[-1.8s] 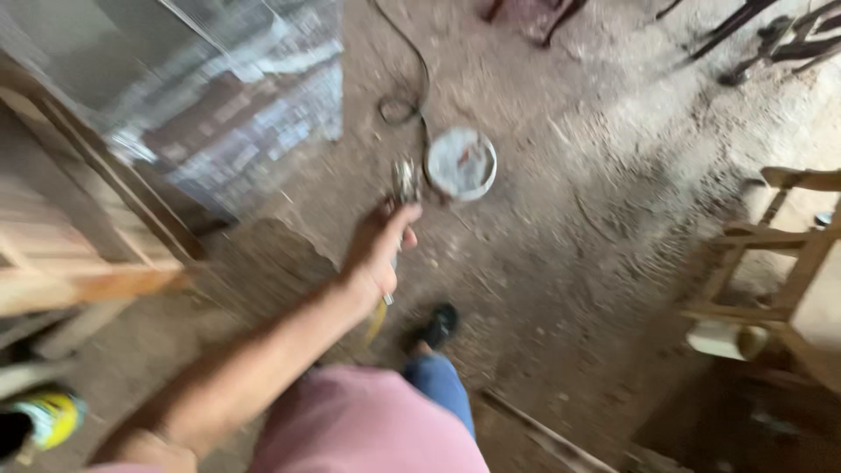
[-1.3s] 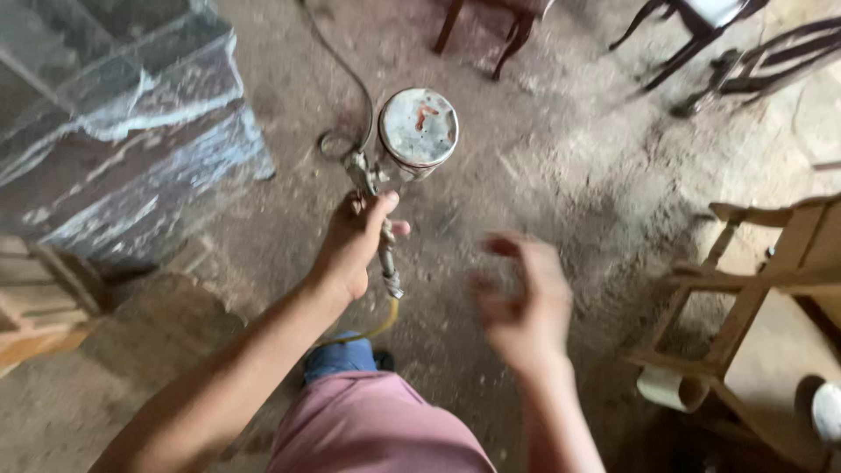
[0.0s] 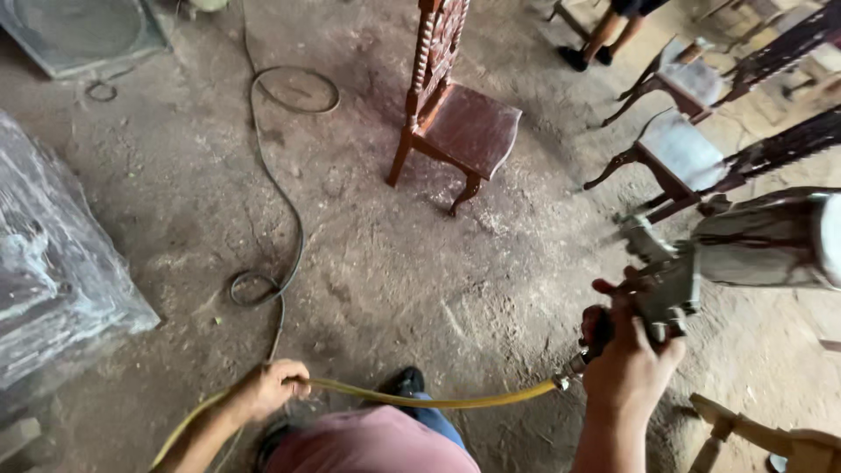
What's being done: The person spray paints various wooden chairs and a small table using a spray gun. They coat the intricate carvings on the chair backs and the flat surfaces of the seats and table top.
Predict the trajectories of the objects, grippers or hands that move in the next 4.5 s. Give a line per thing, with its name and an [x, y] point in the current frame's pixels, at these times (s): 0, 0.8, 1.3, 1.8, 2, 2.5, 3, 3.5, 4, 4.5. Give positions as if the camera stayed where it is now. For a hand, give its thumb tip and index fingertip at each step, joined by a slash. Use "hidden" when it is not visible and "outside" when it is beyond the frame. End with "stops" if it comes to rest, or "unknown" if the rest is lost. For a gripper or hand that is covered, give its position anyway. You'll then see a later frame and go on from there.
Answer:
metal spray gun with paint cup: [703, 256] [639, 153] [582, 85] [521, 38] [501, 39] [482, 52] [499, 32] [513, 23] outside outside
yellow air hose: [368, 394] [449, 243] [468, 168] [465, 152] [475, 146] [486, 148] [486, 147] [487, 152] [526, 103] [566, 72]
left hand: [312, 384]/[310, 381] [437, 239]/[433, 237] [458, 167]/[454, 168] [461, 157]/[455, 154] [471, 153]/[465, 150] [481, 152]/[476, 154] [480, 153]/[477, 157] [481, 157]/[477, 160] [526, 110]/[520, 110] [569, 79]/[564, 80]
right hand: [620, 287]/[631, 268] [632, 197]/[607, 186] [583, 121]/[561, 127] [539, 67]/[515, 78] [517, 69]/[502, 82] [500, 77]/[489, 85] [524, 60]/[503, 70] [535, 57]/[514, 59] outside/[534, 3] outside

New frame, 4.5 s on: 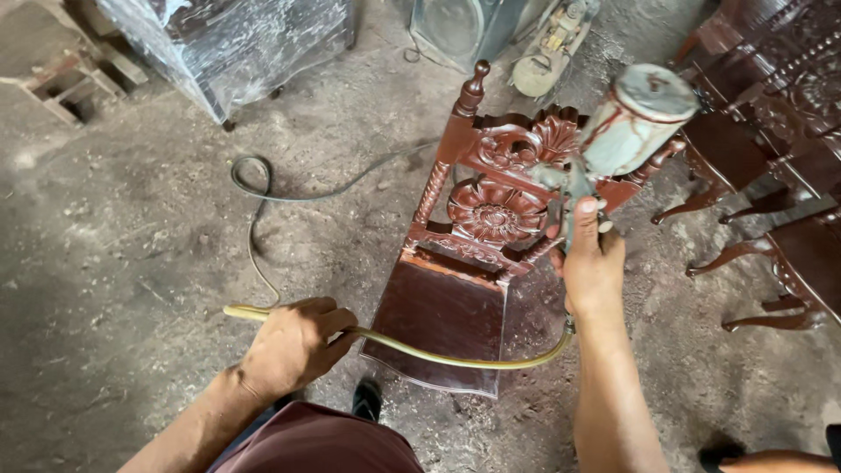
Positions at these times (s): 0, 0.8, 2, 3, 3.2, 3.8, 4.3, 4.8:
metal spray gun with paint cup: [602, 158] [567, 233] [486, 276] [516, 296] [494, 291] [572, 306] [582, 315] [561, 307]
yellow air hose: [371, 335] [365, 344] [355, 373] [373, 372] [373, 372] [392, 367] stops
left hand: [354, 338]/[349, 328] [349, 341]/[340, 332] [340, 368]/[331, 358] [357, 356]/[356, 344] [359, 358]/[357, 346] [377, 355]/[367, 350] [375, 363]/[365, 357] [378, 355]/[367, 352]
right hand: [589, 199]/[558, 222] [539, 284]/[518, 288] [456, 316]/[471, 299] [481, 336]/[486, 329] [464, 337]/[475, 324] [522, 337]/[524, 337] [539, 352]/[537, 349] [523, 347]/[523, 345]

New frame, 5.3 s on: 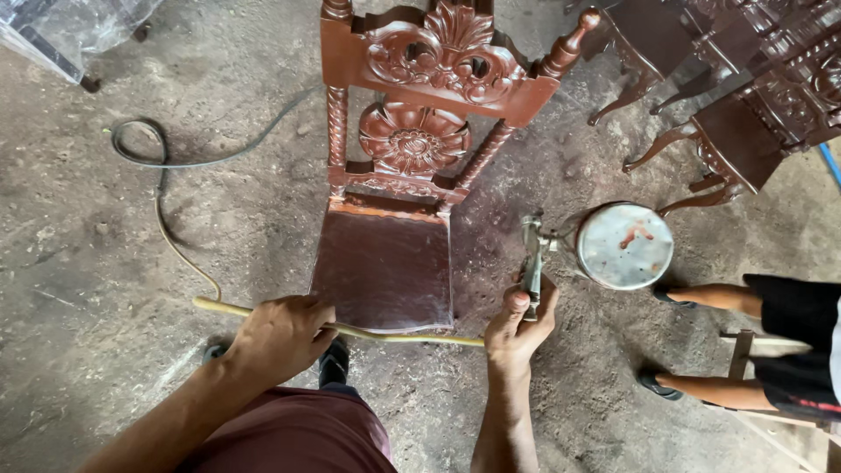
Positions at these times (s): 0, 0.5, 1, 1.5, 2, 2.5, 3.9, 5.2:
metal spray gun with paint cup: [578, 248] [521, 249] [500, 261] [511, 262] [487, 266] [384, 269] [584, 272] [554, 278]
yellow air hose: [351, 331] [353, 344] [355, 354] [363, 356] [344, 370] [184, 461] [511, 399] [556, 397]
left hand: [331, 330]/[322, 324] [337, 338]/[329, 335] [338, 344]/[335, 339] [344, 349]/[342, 339] [324, 358]/[319, 357] outside/[141, 468] [500, 401]/[488, 402] [541, 394]/[532, 399]
right hand: [524, 300]/[518, 280] [488, 294]/[489, 284] [472, 299]/[472, 294] [481, 301]/[484, 296] [464, 295]/[466, 299] [360, 328]/[359, 317] [587, 317]/[583, 296] [559, 312]/[559, 303]

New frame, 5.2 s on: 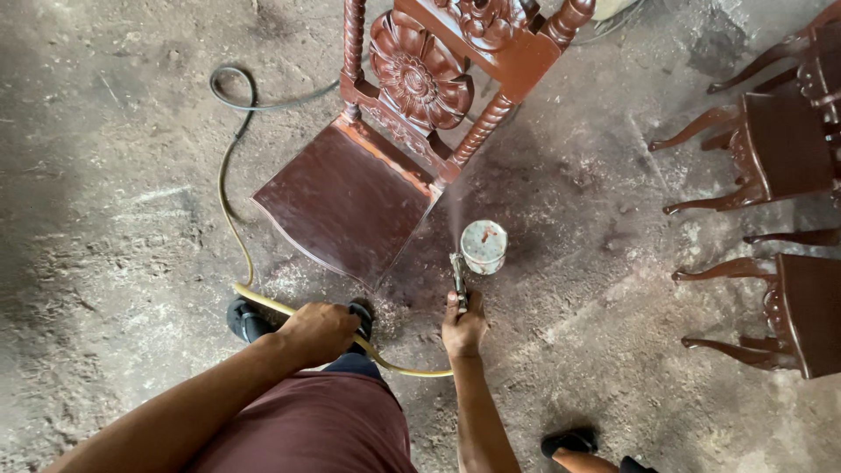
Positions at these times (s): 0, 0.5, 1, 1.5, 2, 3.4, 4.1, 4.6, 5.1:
metal spray gun with paint cup: [473, 259] [487, 268] [463, 253] [467, 232] [485, 238] [541, 241] [559, 235] [589, 236] [618, 227]
yellow air hose: [368, 349] [371, 345] [364, 347] [352, 331] [348, 331] [358, 323] [361, 314] stops
left hand: [352, 332]/[345, 334] [353, 331]/[342, 333] [348, 327]/[343, 335] [334, 315]/[327, 318] [329, 313]/[319, 318] [339, 313]/[331, 312] [336, 306]/[329, 312] [341, 305]/[337, 305] [335, 306]/[330, 308]
right hand: [451, 292]/[463, 290] [464, 305]/[476, 300] [443, 284]/[452, 287] [446, 262]/[449, 267] [460, 269]/[457, 279] [507, 289]/[512, 282] [524, 298]/[522, 285] [541, 301]/[541, 284] [557, 297]/[553, 279]

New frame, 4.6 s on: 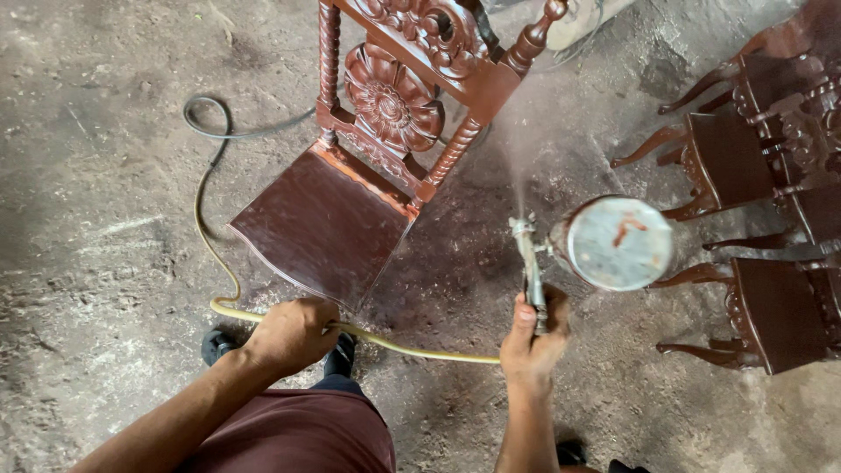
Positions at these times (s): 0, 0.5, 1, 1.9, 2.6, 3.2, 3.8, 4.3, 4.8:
metal spray gun with paint cup: [569, 248] [593, 239] [469, 214] [350, 156] [294, 108] [274, 41] [241, 11] outside [226, 38]
yellow air hose: [357, 332] [353, 328] [303, 344] [201, 329] [21, 214] [7, 53] outside outside outside
left hand: [334, 325]/[330, 325] [329, 326]/[323, 329] [282, 342]/[274, 338] [180, 328]/[175, 331] outside outside outside outside outside
right hand: [531, 308]/[528, 294] [546, 304]/[539, 289] [445, 273]/[441, 263] [331, 201]/[345, 201] [256, 145]/[272, 160] [222, 58]/[238, 74] [184, 13]/[211, 46] outside/[171, 10] [172, 31]/[191, 57]

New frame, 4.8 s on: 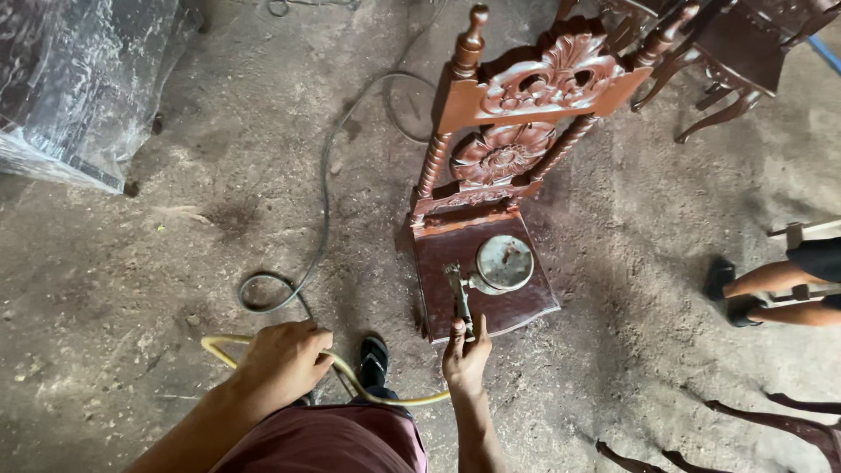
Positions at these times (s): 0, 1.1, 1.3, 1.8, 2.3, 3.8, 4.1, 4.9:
metal spray gun with paint cup: [481, 277] [483, 271] [483, 272] [469, 272] [476, 271] [529, 246] [543, 238] [720, 180]
yellow air hose: [344, 368] [384, 362] [385, 363] [387, 363] [381, 356] [378, 345] [376, 343] [385, 345]
left hand: [330, 357]/[319, 354] [373, 354]/[364, 348] [375, 353]/[366, 349] [372, 351]/[366, 348] [367, 347]/[360, 346] [357, 337]/[348, 337] [359, 339]/[351, 335] [367, 338]/[361, 338]
right hand: [459, 318]/[457, 317] [466, 310]/[466, 305] [466, 311]/[469, 303] [457, 311]/[459, 303] [467, 316]/[463, 304] [514, 302]/[504, 283] [520, 304]/[514, 280] [670, 237]/[635, 239]

